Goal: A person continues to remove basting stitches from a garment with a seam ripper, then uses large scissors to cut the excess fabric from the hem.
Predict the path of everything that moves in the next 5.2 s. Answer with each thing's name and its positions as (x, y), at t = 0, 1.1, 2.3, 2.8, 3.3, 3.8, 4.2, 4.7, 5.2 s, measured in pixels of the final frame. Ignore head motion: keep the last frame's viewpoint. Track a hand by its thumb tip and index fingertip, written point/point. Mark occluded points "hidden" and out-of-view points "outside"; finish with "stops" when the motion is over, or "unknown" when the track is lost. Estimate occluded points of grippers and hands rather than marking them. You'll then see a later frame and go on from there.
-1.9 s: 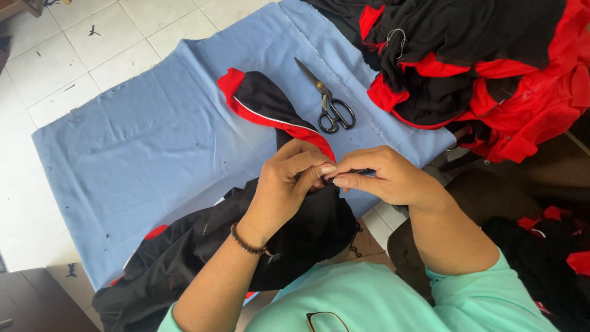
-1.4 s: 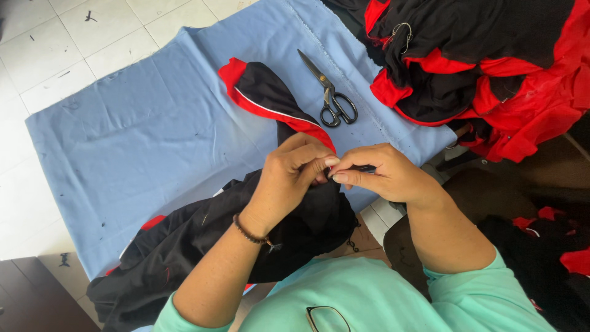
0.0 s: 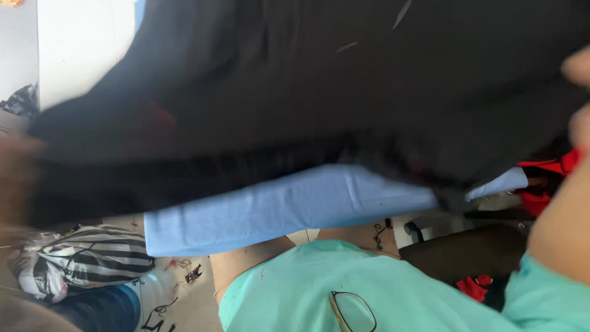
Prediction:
small black thread snips: hidden (393, 145) (515, 118) (477, 141) (458, 132) (447, 130) (431, 116) (487, 94) (488, 194)
black and red long-sleeved shirt: (304, 92) (313, 95) (313, 94) (325, 93) (325, 93) (325, 93) (324, 95) (323, 101) (295, 164)
left hand: (95, 193)/(104, 176) (231, 215)/(234, 212) (211, 190)/(206, 188) (435, 134)/(446, 119) (444, 106)/(443, 110) (443, 102)/(441, 107) (245, 81)/(227, 73) (217, 97)/(207, 97) (130, 211)/(119, 199)
right hand: (519, 96)/(524, 77) (374, 141)/(377, 148) (488, 120)/(485, 137) (457, 129)/(455, 134) (446, 127)/(447, 116) (440, 124)/(440, 121) (417, 119)/(429, 119) (459, 92)/(462, 85) (467, 185)/(457, 184)

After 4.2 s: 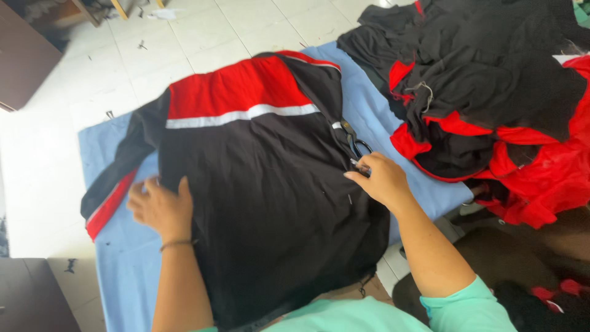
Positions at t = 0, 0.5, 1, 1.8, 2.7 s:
small black thread snips: (361, 167) (389, 146) (425, 231) (311, 195) (331, 185)
black and red long-sleeved shirt: (263, 175) (266, 179) (250, 249) (247, 257) (247, 255)
left hand: (189, 182)/(170, 181) (168, 202)/(159, 204) outside (195, 277)/(135, 245) (188, 285)/(117, 265)
right hand: (350, 173)/(361, 170) (368, 149)/(368, 143) (405, 227)/(398, 227) (318, 196)/(303, 178) (323, 183)/(319, 173)

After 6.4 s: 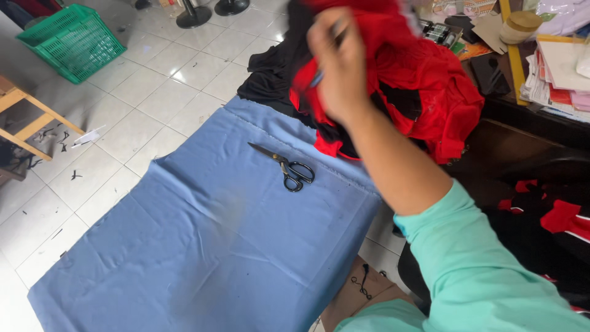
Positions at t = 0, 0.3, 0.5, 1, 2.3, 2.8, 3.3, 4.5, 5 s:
small black thread snips: (324, 65) hidden hidden hidden hidden hidden hidden hidden (298, 298)
black and red long-sleeved shirt: (364, 55) (276, 197) (247, 241) (239, 245) (214, 270) (151, 212) (61, 206) (179, 265) (190, 256)
right hand: (325, 34)/(325, 37) (326, 327)/(322, 328) (312, 303)/(318, 306) (341, 201)/(313, 198) (239, 207)/(233, 202) (154, 39)/(158, 30) (289, 105)/(283, 106) (289, 269)/(285, 275) (292, 305)/(284, 298)

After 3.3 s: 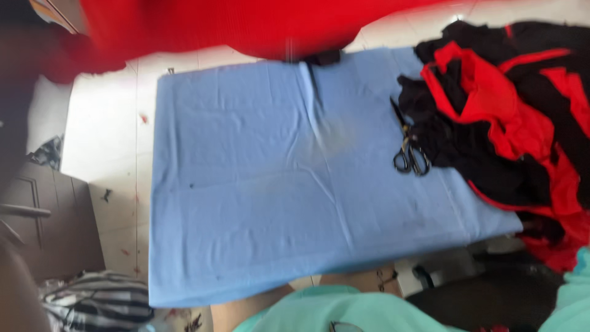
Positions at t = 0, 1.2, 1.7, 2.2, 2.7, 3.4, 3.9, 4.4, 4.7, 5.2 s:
small black thread snips: hidden hidden (340, 249) (333, 266) (335, 250) (306, 219) (298, 222) (293, 222) (295, 227) (288, 224)
black and red long-sleeved shirt: (258, 23) (278, 144) (283, 145) (279, 148) stops
left hand: (108, 133)/(128, 124) (266, 252)/(268, 249) (279, 234)/(268, 230) (287, 276)/(283, 275) (296, 260)/(297, 252) (291, 229)/(284, 228) (281, 224)/(279, 229) (281, 223)/(277, 230) (282, 224)/(277, 230) (274, 219)/(272, 225)
right hand: (527, 92)/(514, 88) (355, 224)/(352, 226) (331, 249)/(329, 239) (323, 257)/(325, 257) (321, 265)/(309, 242) (306, 225)/(301, 214) (301, 227)/(299, 218) (298, 224)/(302, 224) (297, 229)/(298, 225) (289, 230)/(290, 223)

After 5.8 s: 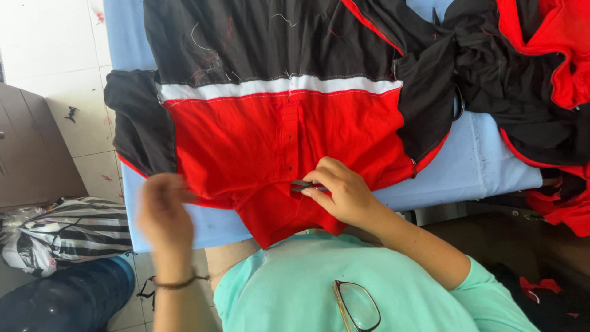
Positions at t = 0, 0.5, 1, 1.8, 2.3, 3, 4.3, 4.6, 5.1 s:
small black thread snips: (305, 185) (301, 169) (314, 148) (295, 197) (294, 197) (308, 152) (293, 142) (296, 159) (330, 184)
left hand: (172, 183)/(176, 181) (284, 204)/(287, 197) (283, 166)/(284, 156) (289, 142)/(288, 142) (278, 136)/(278, 137) (285, 132)/(280, 131) (283, 128)/(279, 128) (263, 138)/(262, 138) (123, 219)/(118, 215)
right hand: (306, 190)/(308, 181) (303, 172)/(305, 167) (315, 152)/(317, 146) (292, 192)/(294, 194) (292, 196)/(291, 191) (304, 155)/(305, 147) (293, 145)/(296, 139) (294, 160)/(294, 156) (332, 188)/(325, 181)

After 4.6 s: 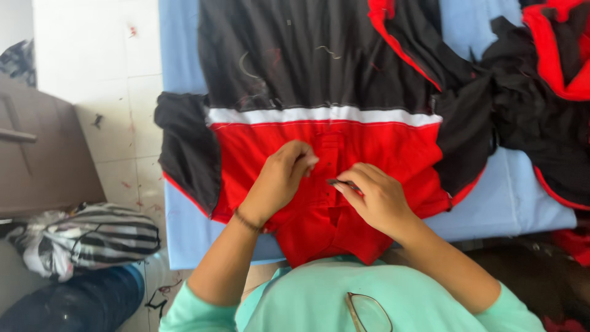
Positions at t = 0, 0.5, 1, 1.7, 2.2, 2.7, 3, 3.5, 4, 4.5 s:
small black thread snips: (342, 184) (373, 210) (360, 212) (357, 215) (255, 223) (205, 214) (272, 215) (403, 216) (331, 203) (261, 191)
left hand: (314, 161)/(311, 162) (175, 233)/(172, 230) (203, 206)/(204, 206) (188, 215)/(195, 218) (188, 216)/(191, 221) (193, 213)/(194, 218) (178, 218)/(179, 218) (266, 163)/(271, 158) (263, 91)/(261, 88) (196, 40)/(201, 42)
right hand: (341, 185)/(340, 181) (375, 214)/(368, 207) (360, 219)/(356, 210) (356, 221)/(352, 211) (257, 223)/(257, 215) (212, 209)/(221, 210) (218, 229)/(225, 226) (376, 223)/(376, 219) (329, 184)/(326, 180) (265, 185)/(250, 179)

